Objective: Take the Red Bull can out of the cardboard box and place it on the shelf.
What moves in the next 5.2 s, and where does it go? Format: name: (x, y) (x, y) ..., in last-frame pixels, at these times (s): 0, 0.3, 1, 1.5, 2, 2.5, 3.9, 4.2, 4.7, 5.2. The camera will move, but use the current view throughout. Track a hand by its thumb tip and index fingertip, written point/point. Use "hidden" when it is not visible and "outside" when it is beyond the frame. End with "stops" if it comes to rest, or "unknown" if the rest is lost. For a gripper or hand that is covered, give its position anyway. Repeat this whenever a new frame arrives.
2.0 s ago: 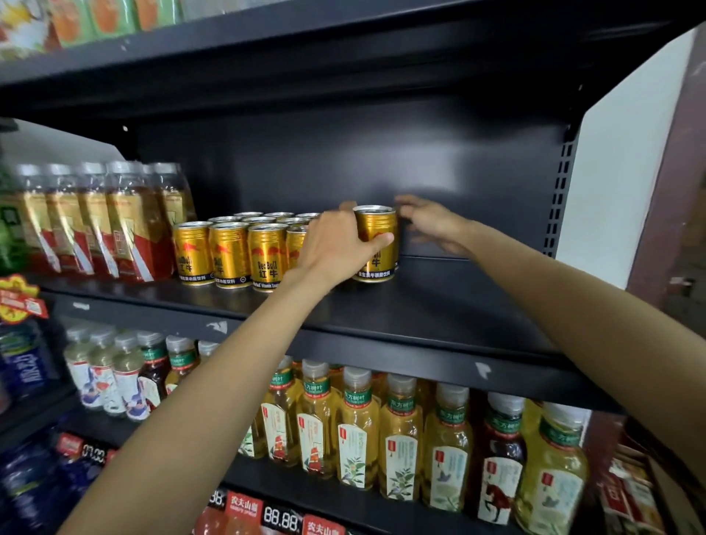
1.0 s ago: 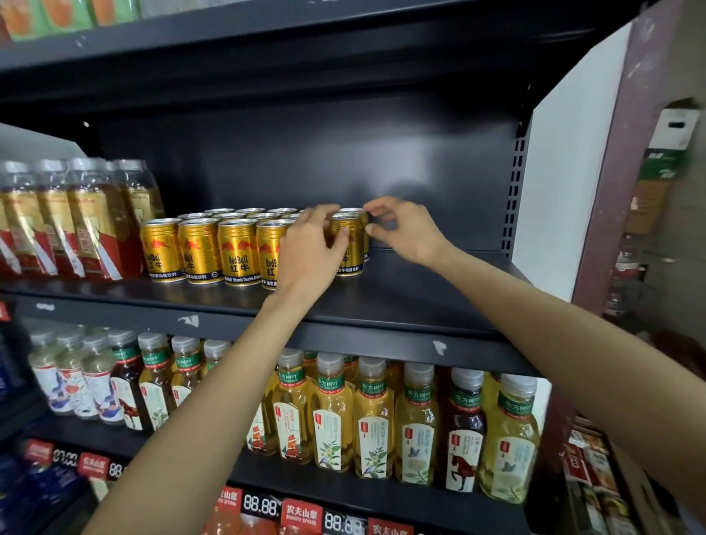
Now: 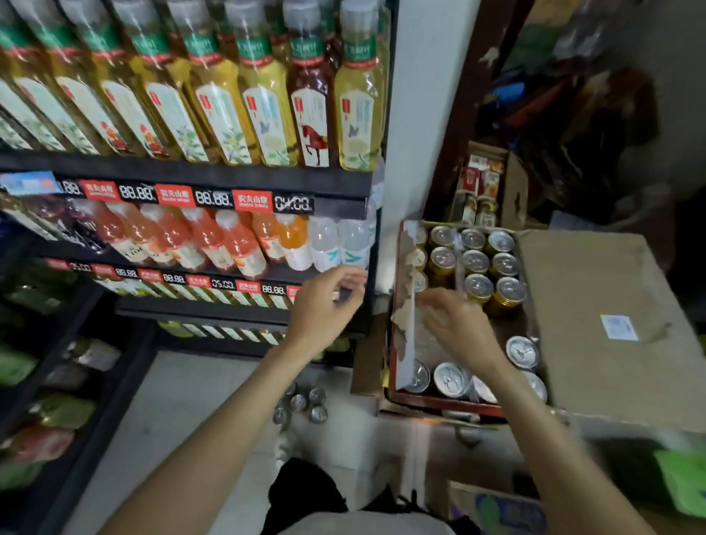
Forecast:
gold Red Bull can: (416, 377) (416, 377) (420, 378) (426, 352) (392, 311) (158, 275) outside outside stops
gold Red Bull can: (450, 379) (450, 379) (444, 379) (460, 351) (466, 310) (259, 243) outside outside outside outside
left hand: (360, 287)/(368, 273) (426, 370)/(429, 351) (435, 388)/(405, 358) (437, 369)/(424, 324) (395, 286)/(378, 271) (151, 240)/(181, 221) outside outside outside outside
right hand: (423, 315)/(418, 297) (489, 384)/(480, 363) (443, 383)/(446, 357) (450, 364)/(456, 332) (467, 287)/(467, 259) (207, 229)/(261, 200) outside outside outside outside

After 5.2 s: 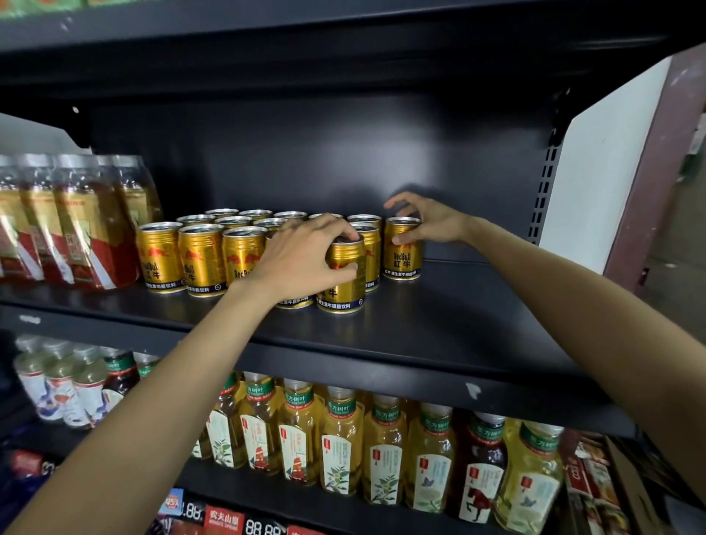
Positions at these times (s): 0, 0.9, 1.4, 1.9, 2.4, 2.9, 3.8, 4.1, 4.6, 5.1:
gold Red Bull can: (342, 274) (337, 292) stops
gold Red Bull can: (403, 248) (375, 330) (375, 330) (375, 330) (375, 330) (375, 330) (375, 330) (375, 330) (375, 330) hidden
gold Red Bull can: outside outside outside outside outside outside outside outside (259, 519) (360, 292)
gold Red Bull can: outside outside outside outside outside outside outside outside (401, 497) (444, 259)
left hand: (359, 261)/(359, 232) (331, 420)/(344, 409) outside outside outside outside outside outside (278, 495)/(272, 418) (392, 276)/(360, 228)
right hand: (394, 241)/(384, 208) (425, 470)/(427, 447) outside outside outside outside outside outside (387, 529)/(388, 432) (438, 251)/(444, 209)

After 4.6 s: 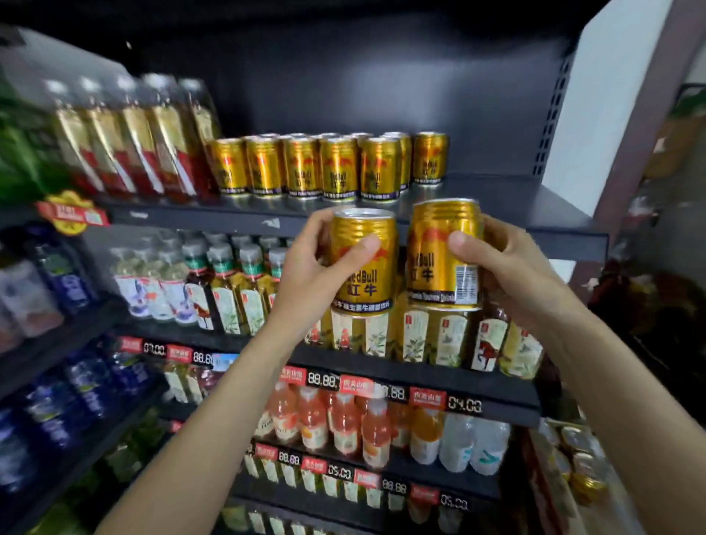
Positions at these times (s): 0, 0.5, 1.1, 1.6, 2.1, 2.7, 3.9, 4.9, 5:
gold Red Bull can: (363, 260) (406, 165) (401, 167) (435, 160) (425, 170) stops
gold Red Bull can: (445, 254) (468, 143) (431, 161) (438, 162) (445, 163) stops
gold Red Bull can: (555, 460) (555, 460) (555, 460) (555, 460) (555, 460) (555, 460) (555, 460) (566, 468) (580, 469)
gold Red Bull can: (587, 470) (587, 470) (587, 470) (587, 470) (587, 470) (587, 470) (587, 470) (641, 455) (659, 463)
left hand: (376, 241)/(362, 218) (431, 148)/(403, 119) (419, 154)/(397, 128) (456, 148)/(435, 120) (440, 159)/(426, 131) (411, 230)/(422, 226) (603, 490)/(598, 469) (568, 477)/(557, 438) (586, 484)/(569, 442)
right hand: (442, 245)/(434, 229) (464, 136)/(469, 102) (437, 157)/(417, 135) (460, 138)/(438, 112) (430, 149)/(429, 136) (500, 242)/(498, 235) (634, 502)/(622, 478) (630, 454)/(648, 441) (648, 451)/(659, 443)

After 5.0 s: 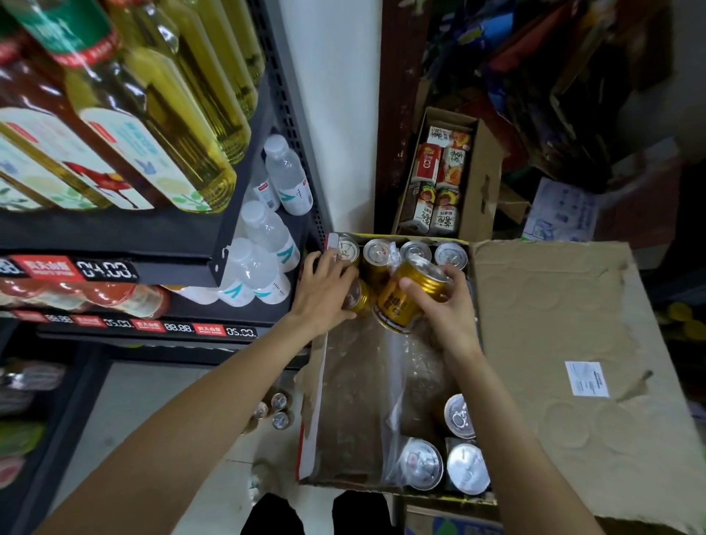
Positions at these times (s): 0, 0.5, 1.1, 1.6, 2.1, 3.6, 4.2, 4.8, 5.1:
gold Red Bull can: (355, 296) (276, 350) outside hidden hidden hidden hidden hidden hidden
gold Red Bull can: (410, 293) (389, 346) hidden hidden hidden outside outside stops
left hand: (358, 310)/(353, 267) (267, 337)/(264, 286) unknown
right hand: (398, 283)/(429, 265) (390, 305)/(384, 293) unknown

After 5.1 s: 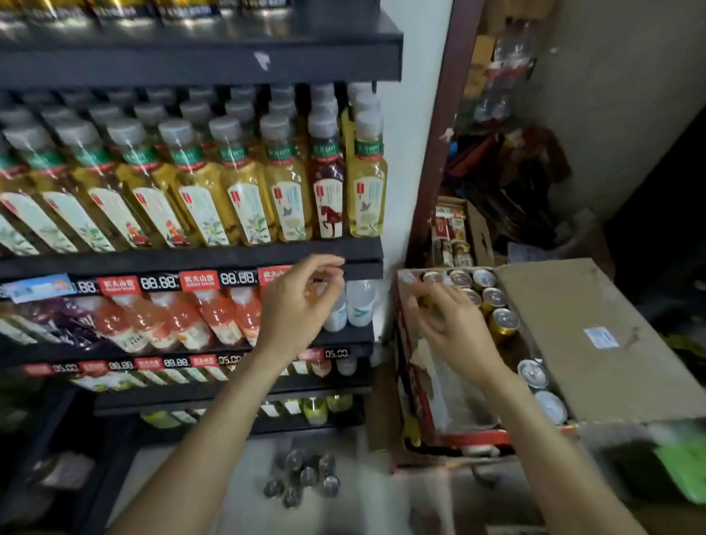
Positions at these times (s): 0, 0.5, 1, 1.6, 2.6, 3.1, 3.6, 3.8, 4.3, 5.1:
gold Red Bull can: hidden (491, 293) (477, 299) (483, 294) (402, 100) outside outside outside outside outside
gold Red Bull can: (503, 324) (503, 324) (499, 324) (530, 307) (536, 103) outside outside outside outside outside
left hand: (340, 276)/(346, 261) (473, 331)/(467, 315) (466, 315)/(466, 280) (488, 308)/(466, 281) (398, 36)/(392, 57) outside outside outside outside outside
right hand: (411, 309)/(408, 288) (523, 344)/(517, 329) (499, 336)/(505, 307) (526, 308)/(535, 288) (580, 28)/(501, 54) outside outside outside outside (477, 37)/(470, 30)

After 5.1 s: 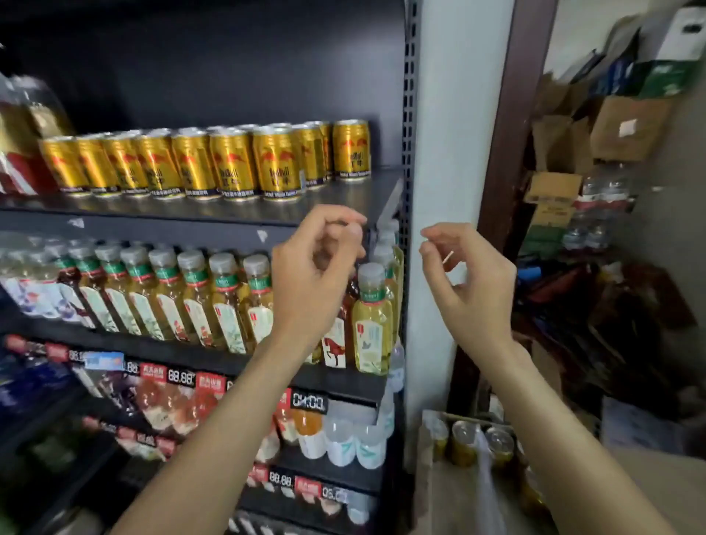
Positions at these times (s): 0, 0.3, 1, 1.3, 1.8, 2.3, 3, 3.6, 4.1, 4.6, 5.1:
gold Red Bull can: (437, 438) (437, 438) (441, 437) (441, 438) (474, 439) (465, 431) (352, 217) (286, 163) (331, 160) (325, 167) (330, 158)
gold Red Bull can: hidden hidden (542, 492) (538, 492) (547, 479) (543, 448) (493, 243) (349, 154) (359, 148) (352, 148) (352, 148)
left hand: (354, 220)/(366, 221) (480, 432)/(488, 423) (471, 457)/(464, 425) (482, 456)/(458, 417) (494, 445)/(465, 407) (468, 398)/(478, 400) (382, 194)/(363, 172) (308, 134)/(271, 113) (346, 140)/(308, 111) (339, 157)/(315, 127) (337, 138)/(336, 122)
right hand: (429, 241)/(425, 234) (492, 447)/(480, 434) (541, 510)/(548, 474) (530, 509)/(548, 475) (533, 476)/(549, 446) (549, 437)/(524, 422) (474, 224)/(456, 218) (328, 151)/(346, 133) (347, 142)/(360, 126) (348, 144)/(343, 123) (387, 146)/(379, 128)

